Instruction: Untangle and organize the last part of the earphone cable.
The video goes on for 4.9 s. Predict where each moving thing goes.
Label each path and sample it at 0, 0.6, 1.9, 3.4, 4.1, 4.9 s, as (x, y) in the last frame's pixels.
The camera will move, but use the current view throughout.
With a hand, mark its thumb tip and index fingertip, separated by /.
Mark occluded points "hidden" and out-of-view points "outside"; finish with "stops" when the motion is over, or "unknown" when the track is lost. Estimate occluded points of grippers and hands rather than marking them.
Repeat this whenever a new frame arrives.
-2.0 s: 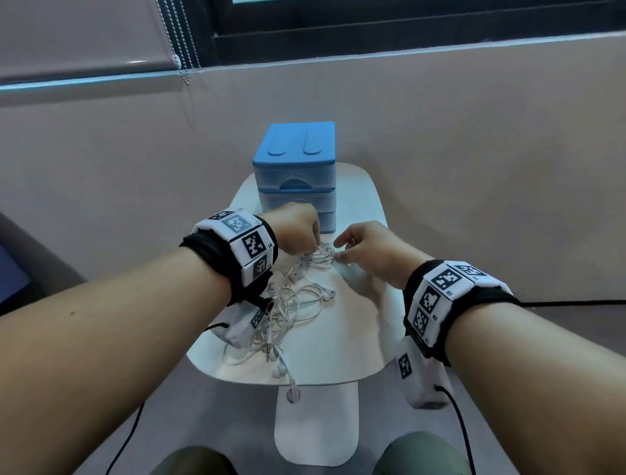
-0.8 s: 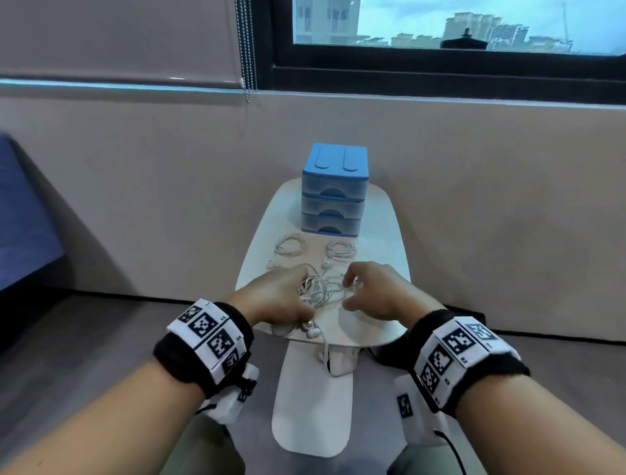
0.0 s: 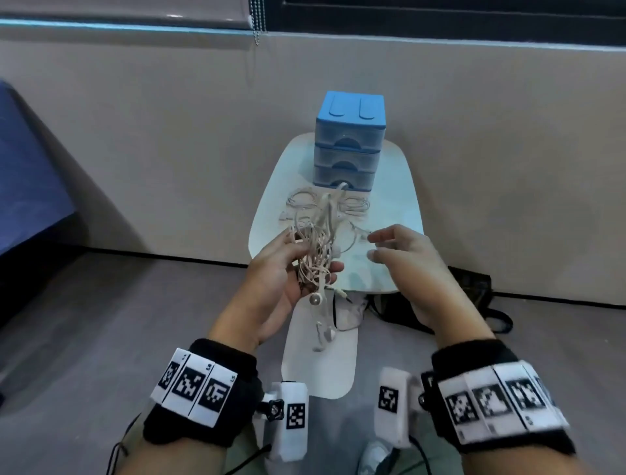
tangled bunch of white earphones: (321, 245) (326, 257) (322, 252) (351, 257) (350, 247) (350, 245)
left hand: (307, 244)/(323, 237) (309, 256)/(322, 243) (322, 260)/(312, 242) (343, 263)/(358, 232) (340, 252)/(362, 206) (342, 242)/(363, 203)
right hand: (369, 252)/(366, 240) (343, 307)/(346, 294) (371, 236)/(371, 247) (364, 212)/(366, 228) (356, 214)/(356, 221) (359, 221)/(360, 230)

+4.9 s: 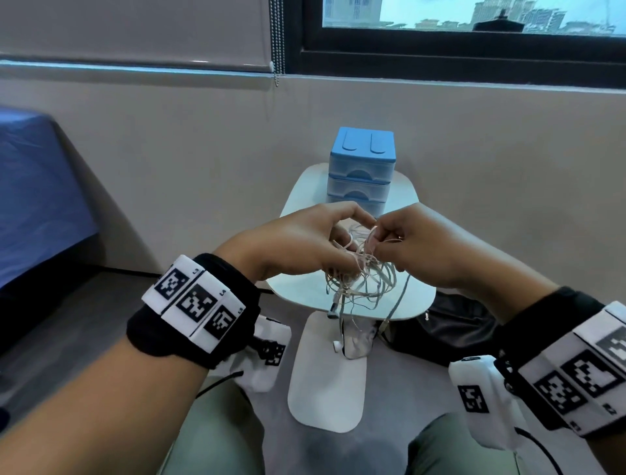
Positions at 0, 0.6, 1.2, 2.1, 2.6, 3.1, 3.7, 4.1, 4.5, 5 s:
tangled bunch of white earphones: (362, 271) (353, 291) (352, 282) (331, 270) (326, 276) (353, 259) (354, 266) (364, 251) (355, 235) (352, 252)
left hand: (356, 269)/(375, 232) (340, 263)/(375, 241) (354, 229)/(377, 222) (324, 200)/(350, 190) (321, 204)/(340, 200) (351, 248)/(351, 217) (361, 239)/(370, 236) (374, 240)/(374, 237) (361, 209)/(353, 204) (361, 213)/(366, 194)
right hand: (371, 249)/(372, 257) (364, 270)/(368, 277) (361, 265)/(364, 268) (355, 247)/(348, 247) (343, 272)/(345, 252) (378, 230)/(378, 233) (378, 217)/(380, 245) (463, 154)/(459, 161) (441, 179)/(449, 191) (377, 204)/(387, 207)

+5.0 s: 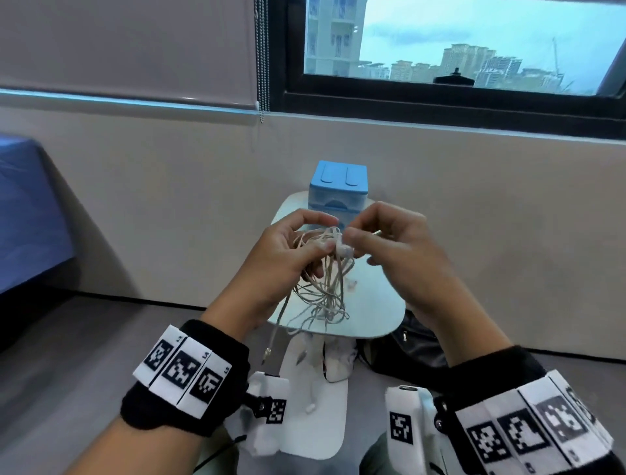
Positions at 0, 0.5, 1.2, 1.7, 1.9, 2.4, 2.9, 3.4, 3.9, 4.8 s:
tangled bunch of white earphones: (324, 276) (319, 302) (330, 320) (331, 323) (330, 320) (319, 328) (311, 334) (317, 321) (329, 320) (323, 332)
left hand: (332, 242)/(336, 226) (302, 260)/(330, 259) (316, 276)/(339, 263) (329, 312)/(344, 280) (335, 303)/(352, 287) (336, 287)/(332, 296) (323, 288)/(326, 296) (324, 276)/(330, 278) (336, 282)/(331, 276) (316, 293)/(323, 282)
right hand: (344, 236)/(352, 238) (340, 280)/(345, 274) (339, 289)/(337, 277) (369, 268)/(372, 265) (369, 270)/(376, 265) (334, 270)/(350, 281) (388, 202)/(385, 224) (427, 241)/(419, 260) (354, 287)/(359, 305) (328, 314)/(334, 313)

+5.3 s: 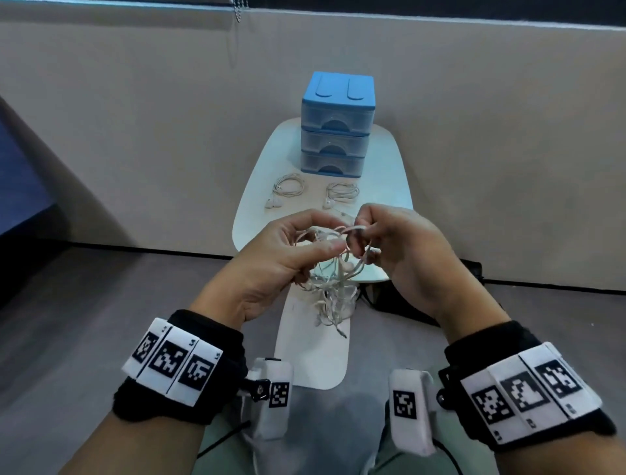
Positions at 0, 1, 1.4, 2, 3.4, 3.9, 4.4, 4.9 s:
tangled bunch of white earphones: (333, 274) (307, 274) (310, 271) (307, 276) (329, 257) (333, 283) (337, 246) (292, 185)
left hand: (351, 245)/(348, 232) (328, 220)/(333, 226) (350, 212)/(348, 223) (329, 229)/(335, 229) (299, 125)/(349, 158) (324, 107)/(388, 167) (352, 168)/(379, 155) (337, 102)/(343, 103)
right hand: (366, 233)/(369, 239) (411, 147)/(398, 172) (350, 196)/(355, 186) (433, 194)/(428, 191) (376, 223)/(364, 224) (338, 233)/(332, 232) (349, 166)/(347, 173) (347, 82)/(361, 123)

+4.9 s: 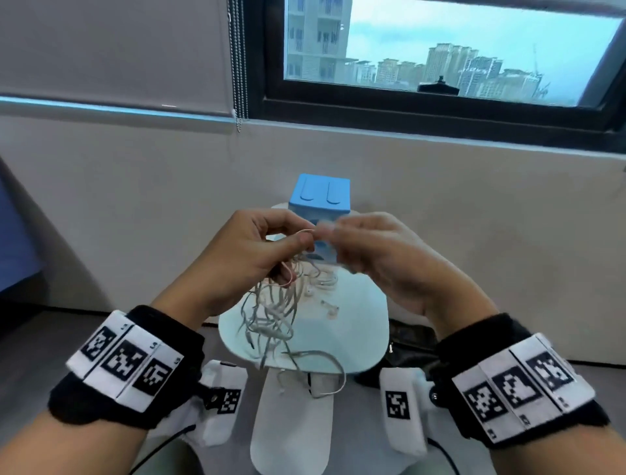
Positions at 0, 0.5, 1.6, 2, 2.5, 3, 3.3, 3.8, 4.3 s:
tangled bunch of white earphones: (274, 306) (279, 299) (293, 318) (286, 314) (293, 330) (302, 334) (305, 331) (320, 319) (307, 342)
left hand: (311, 240)/(317, 238) (305, 248)/(318, 241) (313, 275)/(322, 271) (302, 245)/(317, 247) (310, 266)/(327, 264) (303, 284)/(334, 274) (303, 290)/(330, 272) (306, 301)/(310, 291) (312, 292)/(323, 302)
right hand: (319, 231)/(330, 259) (394, 178)/(392, 194) (503, 152)/(509, 167) (398, 301)/(409, 304) (326, 300)/(321, 300) (318, 332)/(320, 323) (320, 322)/(322, 323) (340, 295)/(345, 307) (312, 321)/(307, 315)

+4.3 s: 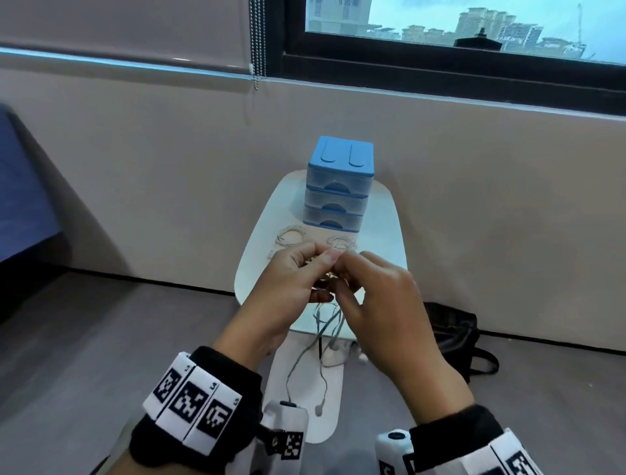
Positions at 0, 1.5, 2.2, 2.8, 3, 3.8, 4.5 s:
tangled bunch of white earphones: (328, 304) (306, 322) (315, 344) (299, 330) (302, 329) (307, 319) (322, 285)
left hand: (334, 252)/(344, 264) (332, 276)/(331, 297) (347, 277)/(345, 307) (332, 279)/(323, 298) (333, 278)/(326, 298) (328, 271)/(331, 287) (320, 215)/(327, 231)
right hand: (334, 282)/(329, 275) (412, 205)/(374, 216) (346, 281)/(338, 289) (550, 215)/(554, 224) (500, 226)/(529, 246) (498, 240)/(490, 264) (416, 322)/(409, 327)

